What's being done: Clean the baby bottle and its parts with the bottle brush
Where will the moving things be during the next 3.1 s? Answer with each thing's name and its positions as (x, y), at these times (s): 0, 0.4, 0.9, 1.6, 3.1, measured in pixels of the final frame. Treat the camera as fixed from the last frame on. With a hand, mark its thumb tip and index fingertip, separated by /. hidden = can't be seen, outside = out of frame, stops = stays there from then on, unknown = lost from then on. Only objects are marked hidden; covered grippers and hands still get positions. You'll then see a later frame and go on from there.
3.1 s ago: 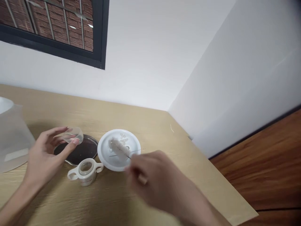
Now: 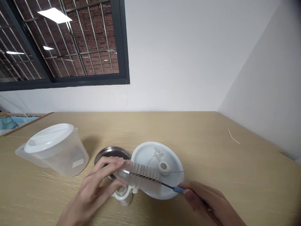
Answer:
bottle brush with blue handle: hidden (157, 177) (157, 177) (152, 174) (149, 175)
left hand: (117, 181)/(121, 163) (122, 179)/(116, 151) (122, 185)/(112, 152) (126, 182)/(117, 153) (124, 185)/(114, 156)

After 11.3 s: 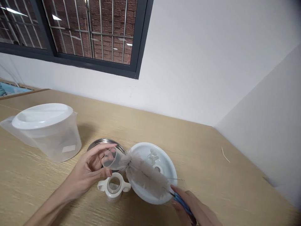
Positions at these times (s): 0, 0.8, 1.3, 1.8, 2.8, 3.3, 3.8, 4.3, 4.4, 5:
bottle brush with blue handle: hidden (164, 181) (163, 176) (170, 171) (181, 167) (186, 165) (189, 164) (197, 158) stops
clear plastic bottle cap: (113, 159) (119, 160) (123, 162) (121, 159) (100, 149) (97, 147) (98, 146) (101, 148) (103, 149) (106, 147)
left hand: (113, 168)/(115, 146) (118, 170)/(118, 149) (118, 171)/(120, 151) (116, 165)/(113, 141) (101, 146)/(98, 140) (100, 148)/(95, 142) (101, 148)/(97, 140) (110, 143)/(106, 138) (111, 142)/(108, 138) (164, 148)/(155, 145)

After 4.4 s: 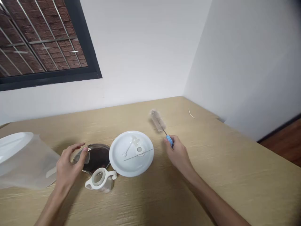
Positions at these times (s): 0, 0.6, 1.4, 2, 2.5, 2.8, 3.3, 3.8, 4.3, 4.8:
bottle brush with blue handle: (163, 129) (163, 128) (164, 127) (164, 127) (164, 127) (165, 127) (152, 129) (148, 134) (141, 142) (137, 149)
clear silicone bottle nipple: (135, 141) (135, 141) (135, 141) (135, 139) (135, 138) (137, 138) (127, 143) (117, 142) (108, 146) (103, 150)
left hand: (87, 147)/(85, 145) (135, 132)/(129, 133) (148, 140)/(144, 142) (132, 139)/(135, 142) (134, 140)/(133, 143) (132, 136)/(133, 139) (118, 145)/(122, 146) (110, 149)/(112, 148) (101, 152)/(102, 151) (96, 153)/(98, 152)
right hand: (166, 138)/(166, 139) (168, 138)/(166, 138) (169, 137)/(167, 138) (168, 138)/(167, 138) (168, 137)/(167, 138) (169, 137)/(167, 138) (159, 141)/(158, 141) (157, 144)/(156, 146) (154, 151)/(151, 150) (149, 157)/(147, 154)

